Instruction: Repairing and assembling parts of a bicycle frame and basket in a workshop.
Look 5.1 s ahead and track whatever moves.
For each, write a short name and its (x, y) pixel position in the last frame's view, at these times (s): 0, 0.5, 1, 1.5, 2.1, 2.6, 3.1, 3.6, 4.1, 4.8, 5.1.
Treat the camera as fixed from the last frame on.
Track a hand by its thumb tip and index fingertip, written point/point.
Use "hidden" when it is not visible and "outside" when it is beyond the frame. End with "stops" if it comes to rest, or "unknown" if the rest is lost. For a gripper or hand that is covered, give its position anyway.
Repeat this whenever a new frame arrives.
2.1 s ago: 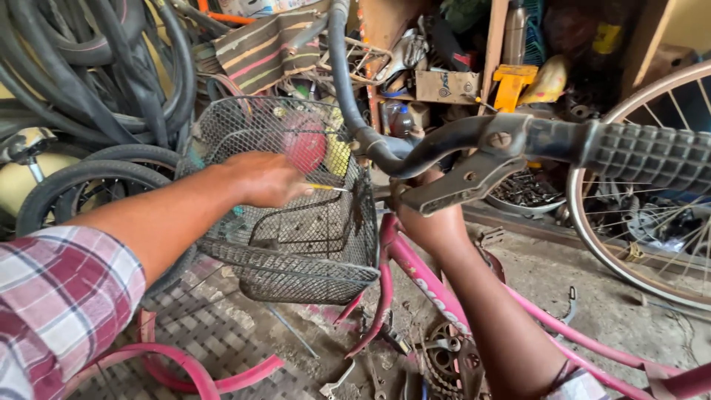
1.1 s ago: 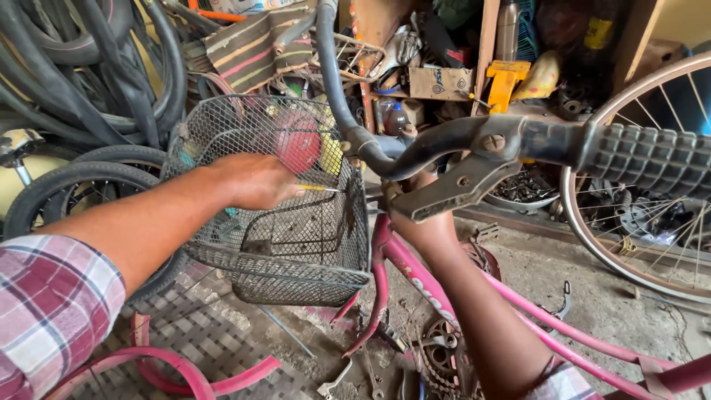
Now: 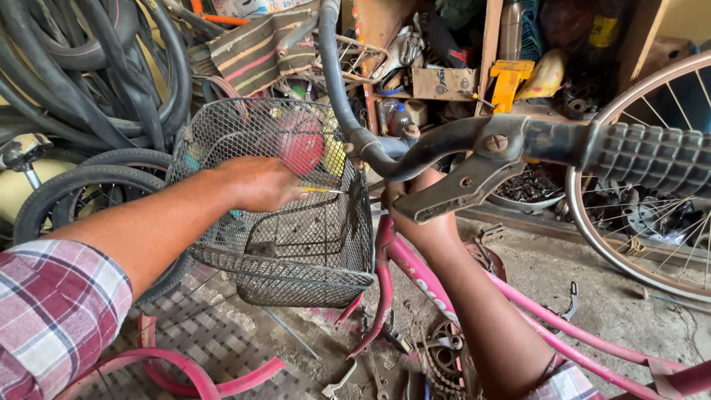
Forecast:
metal pliers: (380, 191) (391, 217) (379, 196) (386, 209) (382, 195) (380, 220) (383, 206) (380, 195) (379, 196) (392, 225) (383, 207)
right hand: (393, 176)/(395, 180) (419, 213)/(417, 204) (390, 184)/(391, 183) (407, 209)/(405, 199) (400, 181)/(400, 186) (381, 238)/(385, 233) (400, 187)/(406, 179) (398, 185)/(400, 177) (394, 176)/(394, 184) (398, 228)/(397, 218) (394, 206)/(400, 202)

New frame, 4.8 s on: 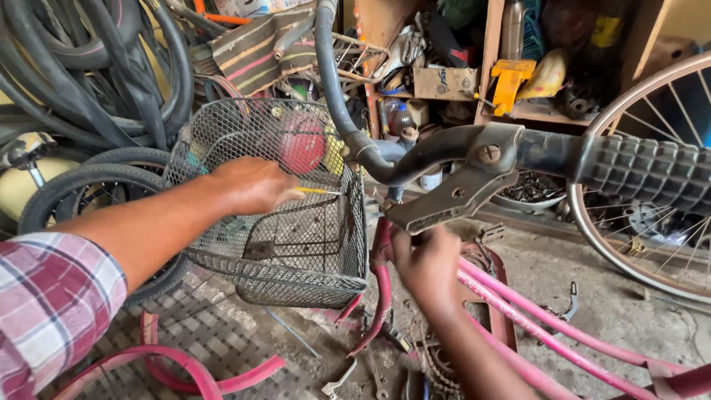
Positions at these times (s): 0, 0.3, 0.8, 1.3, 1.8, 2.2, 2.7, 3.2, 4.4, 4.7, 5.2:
yellow and green screwdriver: (306, 190) (308, 193) (305, 191) (308, 191) (305, 191) (303, 193) (303, 193) (300, 192) (374, 370) hidden hidden
bicycle handlebar with grey grips: (392, 174) (392, 174) (392, 174) (392, 174) (392, 174) (392, 174) (392, 174) (392, 174) (392, 174) (392, 174) (431, 174)
metal pliers: (389, 228) (379, 209) (378, 234) (381, 212) (375, 208) (377, 215) (381, 229) hidden hidden hidden hidden
left hand: (298, 198)/(281, 196) (297, 199)/(285, 192) (297, 202)/(278, 197) (300, 199)/(279, 198) (299, 199)/(282, 197) (298, 200)/(278, 198) (297, 201)/(277, 198) (297, 203)/(277, 200) (396, 294)/(403, 292) outside outside
right hand: (395, 230)/(394, 221) (391, 208)/(397, 204) (378, 237)/(379, 233) (397, 200)/(404, 196) (389, 192)/(393, 199) (389, 214)/(391, 209) (377, 224)/(383, 224) (445, 195)/(441, 190) (547, 185)/(519, 191) outside outside

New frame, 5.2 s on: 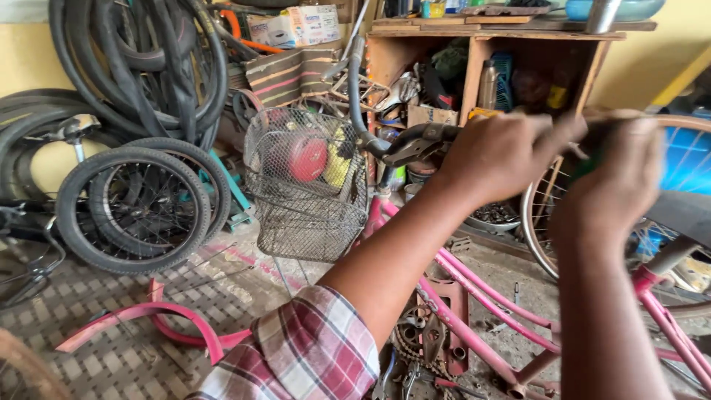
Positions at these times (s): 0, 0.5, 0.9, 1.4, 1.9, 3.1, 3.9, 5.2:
wire mesh bicycle basket: (308, 183) (301, 168) (335, 173) (331, 174) (322, 159) (303, 170) (302, 174) (310, 164)
yellow and green screwdriver: (589, 161) (507, 177) (433, 196) (383, 291) hidden hidden hidden hidden
bicycle handlebar with grey grips: (380, 149) (374, 105) (372, 122) (364, 126) (357, 135) stops
left hand: (586, 119)/(556, 142) (448, 137)/(431, 144) (339, 90)/(359, 115) (335, 145)/(323, 146) (353, 175)/(343, 175) (342, 185)/(338, 186) (347, 185)/(342, 185) (341, 187)/(340, 186)
right hand: (632, 120)/(594, 121) (496, 187)/(493, 196) (430, 199)/(427, 207) (396, 186)/(395, 192) (366, 176)/(362, 180) (357, 183)/(356, 184) stops

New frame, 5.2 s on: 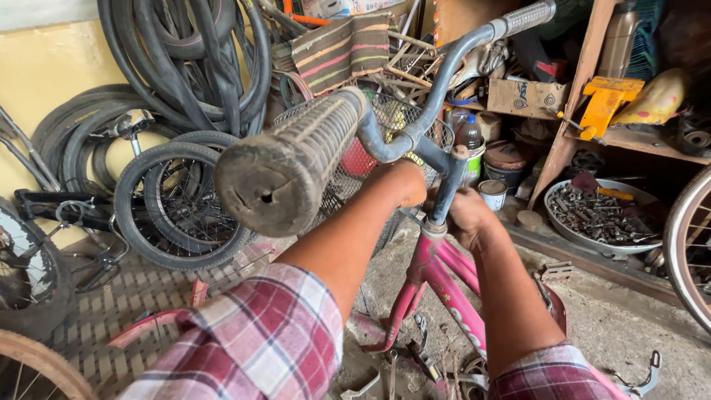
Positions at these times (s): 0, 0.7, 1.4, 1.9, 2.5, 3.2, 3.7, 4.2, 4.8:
wire mesh bicycle basket: (361, 161) (357, 163) (357, 163) (358, 164) (360, 161) (271, 231) (282, 282) stops
small metal bolt: hidden hidden hidden hidden hidden (359, 237) (317, 272) (300, 279) hidden
left hand: (402, 196)/(400, 193) (396, 198)/(394, 194) (399, 197)/(397, 187) (402, 196)/(402, 189) (411, 183)/(411, 183) (362, 241)/(356, 228) (322, 276)/(320, 272) (304, 284)/(300, 278) (297, 256)/(290, 252)
right hand: (429, 189)/(428, 188) (423, 192)/(422, 194) (425, 190)/(427, 188) (432, 190)/(429, 192) (437, 188)/(435, 188) (544, 158)/(540, 153) (459, 229)/(447, 226) (383, 274)/(382, 273) (350, 276)/(352, 276)

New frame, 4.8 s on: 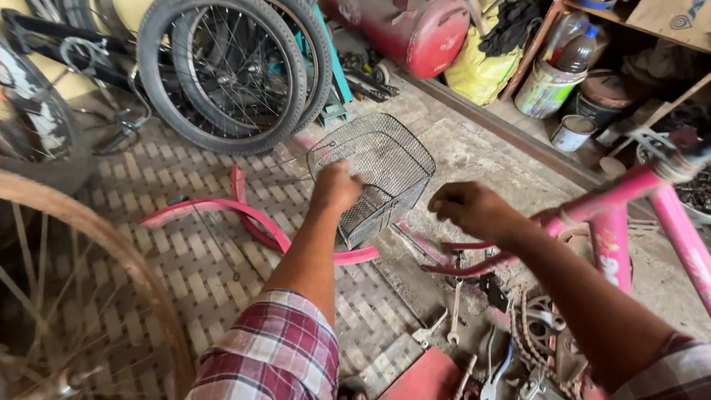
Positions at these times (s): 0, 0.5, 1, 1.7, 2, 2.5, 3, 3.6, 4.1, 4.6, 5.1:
wire mesh bicycle basket: (372, 178) (372, 178) (367, 152) (440, 168) (372, 172) (350, 192) stops
small metal bolt: hidden hidden hidden hidden hidden (424, 136) (462, 158) (523, 195) (558, 182) (578, 181) (597, 183)
small metal nut: hidden hidden hidden hidden hidden (430, 136) hidden hidden (582, 188) (587, 185) (612, 194)
left hand: (362, 175)/(351, 169) (332, 152)/(309, 134) (310, 157)/(297, 126) (352, 154)/(336, 115) (321, 160)/(310, 133) (412, 132)/(415, 127) (538, 179)/(545, 184) (518, 200)/(525, 199) (548, 193)/(555, 178) (574, 188)/(580, 180) (589, 194)/(591, 181)
right hand: (438, 210)/(433, 211) (378, 167)/(373, 168) (358, 165)/(362, 166) (388, 164)/(394, 165) (384, 138)/(385, 131) (431, 141)/(431, 134) (558, 189)/(560, 176) (596, 217)/(593, 191) (600, 194)/(597, 181) (600, 197)/(598, 189) (653, 203)/(653, 188)

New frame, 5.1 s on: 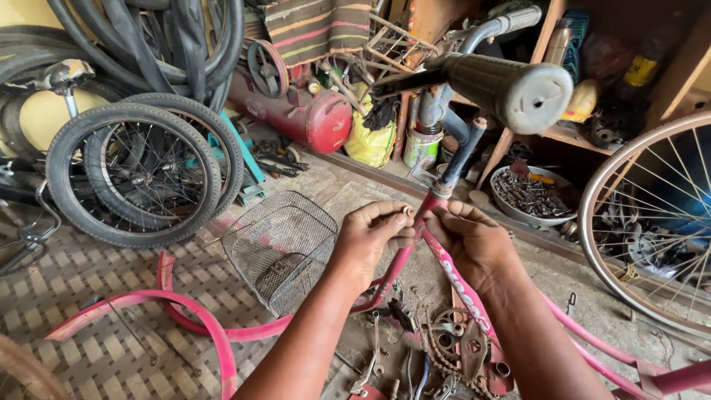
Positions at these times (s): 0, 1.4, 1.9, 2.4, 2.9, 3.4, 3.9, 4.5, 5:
small metal nut: (429, 214) (411, 212) (408, 214) (409, 213) (408, 214) (408, 213) hidden hidden hidden
right hand: (449, 215)/(445, 207) (422, 215)/(420, 205) (411, 223)/(411, 213) (413, 223)/(410, 213) (412, 221)/(410, 213) (413, 219)/(411, 214) (419, 208)/(424, 222) (417, 195)/(423, 215) (414, 194)/(417, 217)

